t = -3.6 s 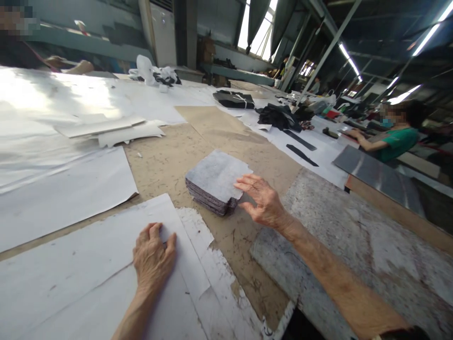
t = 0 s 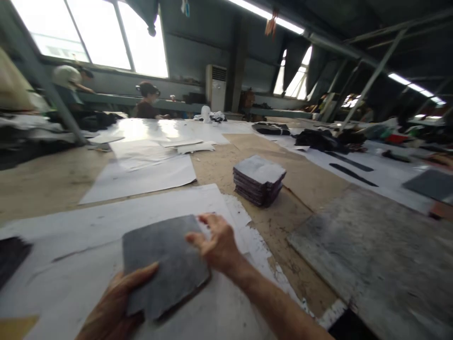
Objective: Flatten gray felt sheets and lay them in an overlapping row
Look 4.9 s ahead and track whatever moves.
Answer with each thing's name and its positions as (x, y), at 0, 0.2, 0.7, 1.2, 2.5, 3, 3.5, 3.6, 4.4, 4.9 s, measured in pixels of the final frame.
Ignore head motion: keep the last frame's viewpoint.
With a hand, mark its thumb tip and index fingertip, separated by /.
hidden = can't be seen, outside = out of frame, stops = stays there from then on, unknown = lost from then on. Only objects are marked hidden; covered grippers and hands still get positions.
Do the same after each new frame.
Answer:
bunch of gray felt sheets: (166, 264) (166, 268) (171, 258) (180, 263) (186, 275) (166, 259) (167, 275) (163, 278) (170, 273) (176, 267)
right hand: (180, 244)/(190, 226) (191, 240)/(195, 224) (189, 258)/(194, 233) (193, 250)/(193, 232) (201, 249)/(204, 239) unknown

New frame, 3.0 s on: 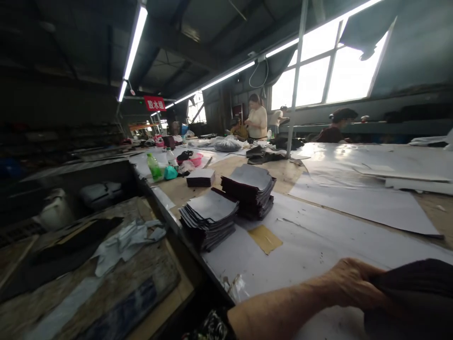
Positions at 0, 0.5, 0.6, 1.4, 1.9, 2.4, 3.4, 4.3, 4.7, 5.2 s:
bunch of gray felt sheets: (414, 302) (441, 327) (422, 321) (434, 328) outside outside outside outside outside outside
left hand: (425, 332)/(415, 293) (426, 314)/(420, 297) (416, 307)/(414, 295) (420, 299)/(405, 290) (427, 309)/(408, 291) (421, 307)/(411, 284) (418, 301)/(401, 285) (427, 305)/(409, 296) (421, 305)/(408, 293) (427, 314)/(406, 299)

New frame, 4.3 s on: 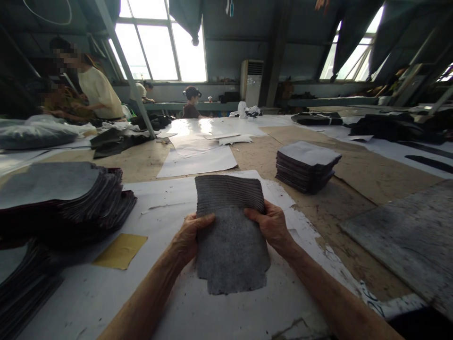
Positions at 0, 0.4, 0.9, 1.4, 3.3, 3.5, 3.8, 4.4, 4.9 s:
bunch of gray felt sheets: (231, 234) (232, 238) (235, 247) (234, 255) (235, 255) (235, 256) (234, 254) (234, 250) (228, 250)
left hand: (220, 219)/(218, 217) (219, 220)/(218, 215) (221, 223)/(219, 218) (221, 225)/(212, 206) (212, 222)/(209, 210) (212, 222)/(207, 208) (211, 221)/(199, 204) (212, 215)/(212, 206) (213, 219)/(212, 211)
right hand: (244, 211)/(247, 203) (243, 218)/(245, 209) (245, 215)/(245, 204) (234, 222)/(239, 200) (240, 219)/(253, 209) (239, 216)/(246, 210) (239, 220)/(235, 209) (242, 215)/(241, 210) (237, 218)/(239, 213)

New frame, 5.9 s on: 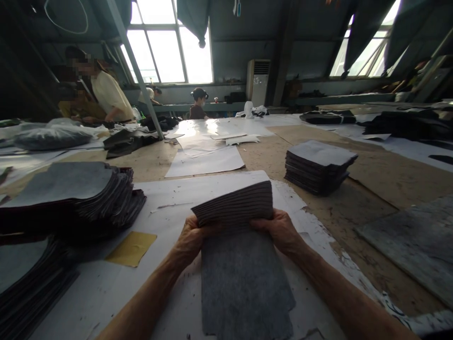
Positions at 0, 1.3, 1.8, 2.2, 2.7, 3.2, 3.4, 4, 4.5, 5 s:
bunch of gray felt sheets: (242, 263) (243, 253) (243, 254) (243, 264) (243, 264) (247, 265) (246, 265) (249, 272) (245, 275) (244, 277)
left hand: (223, 222)/(220, 216) (221, 212)/(218, 202) (218, 209)/(216, 199) (202, 207)/(195, 194) (198, 202)/(195, 194) (207, 201)/(206, 192) (215, 204)/(215, 195) (200, 194)/(208, 190) stops
right hand: (250, 220)/(251, 210) (250, 207)/(249, 200) (251, 207)/(251, 198) (249, 201)/(252, 186) (226, 246)/(218, 218) (237, 240)/(233, 216) (241, 226)/(238, 207) (271, 212)/(265, 193) (258, 305)/(258, 251) (246, 339)/(251, 277)

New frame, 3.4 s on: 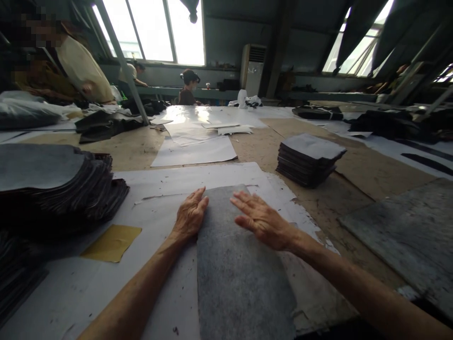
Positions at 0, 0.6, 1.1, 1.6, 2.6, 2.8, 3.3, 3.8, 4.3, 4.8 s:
bunch of gray felt sheets: (239, 257) (241, 264) (237, 267) (236, 269) (242, 273) (242, 270) (241, 270) (243, 283) (252, 266) (230, 247)
left hand: (207, 196)/(206, 187) (190, 185)/(199, 181) (191, 184)/(200, 181) (193, 185)/(201, 183) (211, 209)/(210, 196) (227, 222)/(214, 201) (228, 233)/(218, 204) (230, 234)/(215, 199) (224, 239)/(227, 224) (224, 228)/(221, 219)
right hand: (234, 218)/(231, 199) (265, 204)/(259, 185) (250, 296)/(250, 242) (238, 328)/(243, 268) (262, 216)/(257, 205) (257, 224)/(255, 206) (254, 229)/(251, 206) (255, 241)/(254, 234) (274, 233)/(265, 213) (256, 232)/(249, 218)

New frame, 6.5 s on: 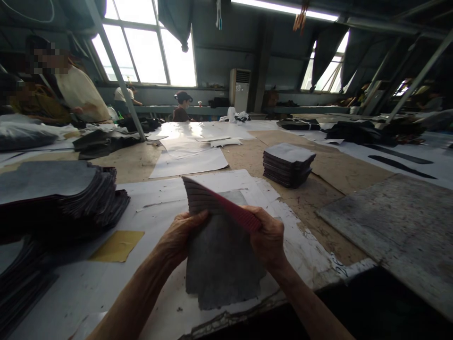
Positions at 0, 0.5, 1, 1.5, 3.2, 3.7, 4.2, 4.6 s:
bunch of gray felt sheets: (223, 246) (229, 247) (228, 250) (231, 258) (242, 200) (339, 196) (425, 193) (427, 192)
left hand: (211, 214)/(212, 216) (221, 223)/(221, 222) (223, 229)/(220, 225) (225, 229)/(223, 226) unknown
right hand: (242, 218)/(240, 210) (246, 218)/(245, 211) (248, 227)/(243, 216) (247, 230)/(244, 222) (246, 226)/(254, 224) unknown

